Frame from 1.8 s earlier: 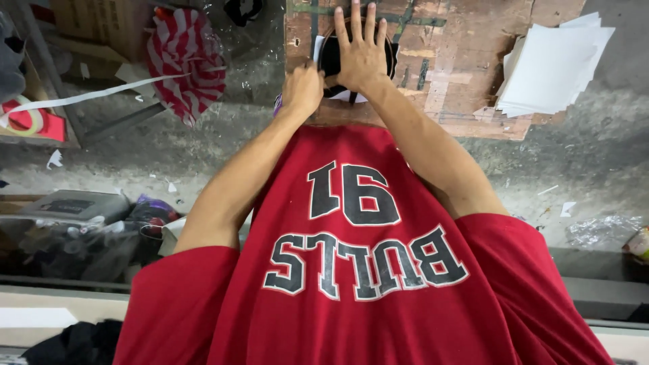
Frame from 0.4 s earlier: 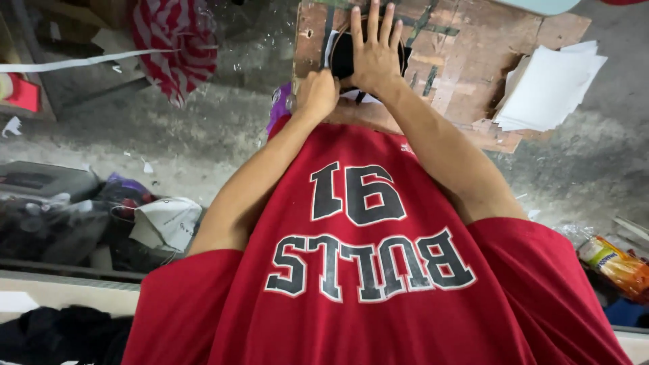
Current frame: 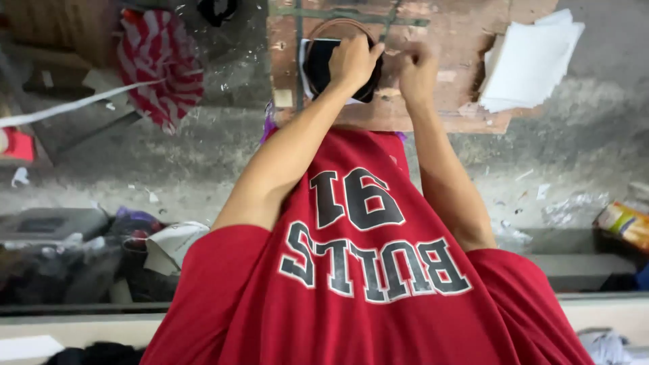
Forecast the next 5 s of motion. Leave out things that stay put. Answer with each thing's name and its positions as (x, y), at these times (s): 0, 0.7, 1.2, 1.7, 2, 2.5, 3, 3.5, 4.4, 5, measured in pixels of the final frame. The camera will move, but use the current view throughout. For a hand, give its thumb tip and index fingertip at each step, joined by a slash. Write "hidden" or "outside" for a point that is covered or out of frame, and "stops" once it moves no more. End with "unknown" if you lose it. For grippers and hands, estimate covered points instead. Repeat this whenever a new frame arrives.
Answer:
left hand: (380, 44)/(365, 52) (379, 83)/(371, 16) (356, 72)/(368, 15) (353, 76)/(369, 16) (363, 83)/(369, 14) (354, 80)/(370, 17) (365, 90)/(371, 18) (362, 92)/(371, 20) (353, 100)/(371, 20) (355, 100)/(376, 19)
right hand: (403, 59)/(401, 50) (380, 43)/(386, 38) (375, 46)/(385, 44) (381, 54)/(384, 62) (379, 65)/(384, 72) (374, 79)/(381, 85) (369, 83)/(377, 94) (362, 86)/(375, 102) (377, 60)/(385, 66) (379, 52)/(390, 49)

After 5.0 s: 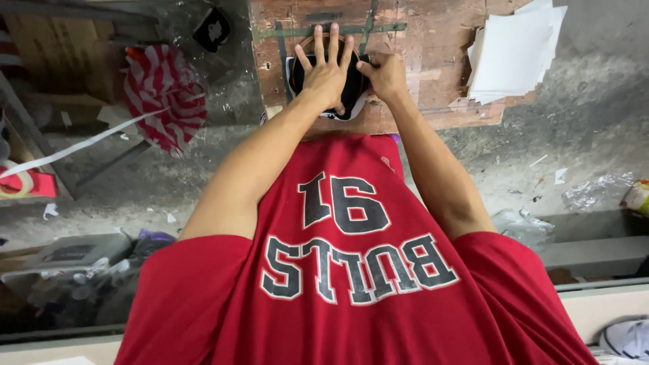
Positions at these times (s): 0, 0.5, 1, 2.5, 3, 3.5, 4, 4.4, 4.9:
left hand: (340, 112)/(349, 35) (346, 113)/(352, 38) (346, 113)/(352, 39) (338, 93)/(353, 41) (277, 37)/(276, 18) (330, 111)/(329, 105) (329, 111)/(325, 107) (293, 69)/(288, 58) (297, 65)/(284, 50)
right hand: (359, 63)/(369, 59) (364, 60)/(369, 62) (364, 58)/(370, 59) (359, 59)/(375, 68) (374, 55)/(373, 55) (346, 115)/(346, 107) (342, 109)/(346, 109) (356, 53)/(353, 50) (311, 73)/(324, 28)

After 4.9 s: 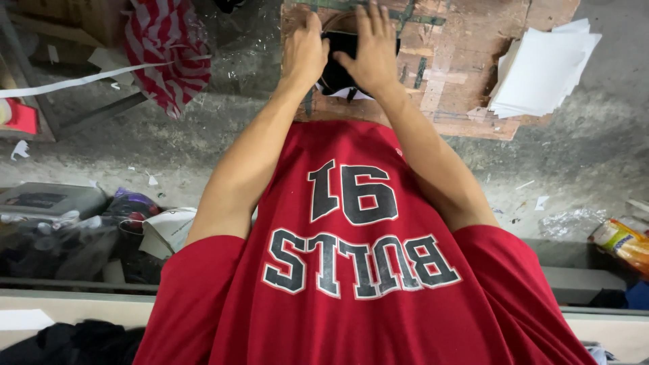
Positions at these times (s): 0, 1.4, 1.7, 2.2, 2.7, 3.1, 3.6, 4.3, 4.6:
left hand: (325, 39)/(315, 20) (347, 101)/(346, 90) (342, 94)/(344, 89) (360, 60)/(360, 45) (379, 58)/(386, 7) (380, 70)/(379, 4) (371, 63)/(380, 8) (367, 78)/(385, 14) (371, 79)/(386, 12)
right hand: (338, 51)/(362, 5) (368, 104)/(366, 93) (358, 97)/(359, 92) (390, 49)/(399, 40) (393, 45)/(392, 38) (389, 26)/(400, 32) (389, 33)/(401, 48) (389, 58)/(394, 63) (384, 69)/(391, 78)

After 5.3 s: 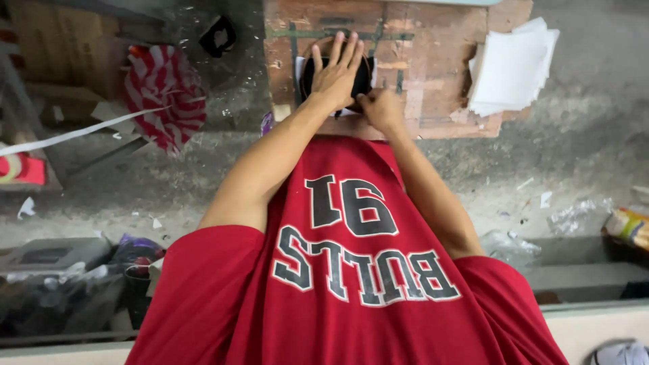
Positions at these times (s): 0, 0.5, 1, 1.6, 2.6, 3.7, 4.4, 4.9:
left hand: (353, 98)/(359, 43) (299, 77)/(302, 59) (305, 65)/(305, 69) (296, 89)/(298, 84) (305, 64)/(297, 63) (316, 106)/(297, 95) (327, 127)/(329, 105) (331, 113)/(329, 111)
right hand: (361, 94)/(368, 104) (325, 78)/(334, 32) (302, 91)/(308, 35) (315, 91)/(306, 35) (363, 65)/(377, 68) (356, 104)/(372, 98) (344, 114)/(343, 109) (344, 113)/(348, 111)

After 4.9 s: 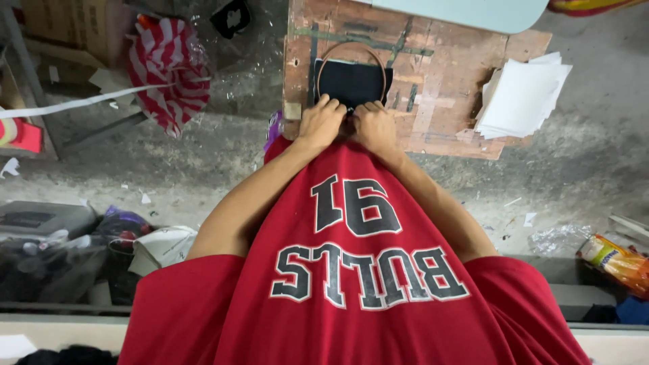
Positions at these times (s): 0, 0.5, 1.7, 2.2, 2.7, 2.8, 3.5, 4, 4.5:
round embroidery hoop with black fabric: (351, 80) (350, 81) outside hidden hidden hidden hidden hidden hidden
black cap panel with white patch: hidden hidden outside outside outside (353, 72) (327, 170) outside outside
left hand: (343, 117)/(341, 115) (345, 116)/(327, 125) (280, 60)/(274, 54) (246, 56)/(234, 38) (276, 36)/(280, 43) (311, 102)/(317, 103) (290, 206)/(283, 182) (232, 198)/(232, 190) (210, 172)/(192, 160)
right hand: (356, 119)/(359, 117) (365, 109)/(380, 107) outside (407, 108)/(401, 103) (407, 134)/(407, 124) (401, 132)/(404, 119) (358, 165)/(354, 153) (403, 89)/(408, 90) (249, 77)/(249, 72)

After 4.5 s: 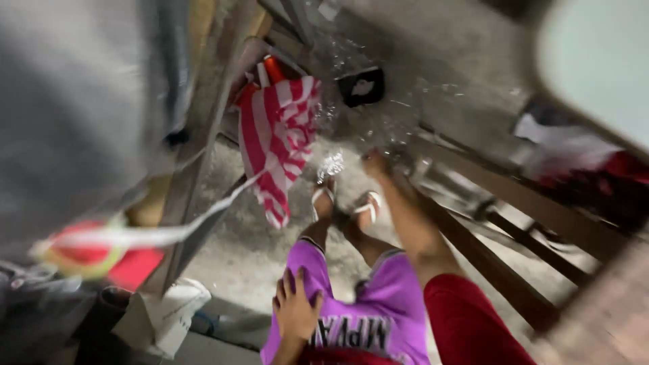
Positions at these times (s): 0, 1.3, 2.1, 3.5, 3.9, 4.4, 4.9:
black cap panel with pale lining: (361, 87) (454, 354) outside outside outside outside outside
left hand: (322, 296)/(300, 269) outside outside outside outside outside outside
right hand: (368, 159)/(367, 152) outside outside outside outside outside outside

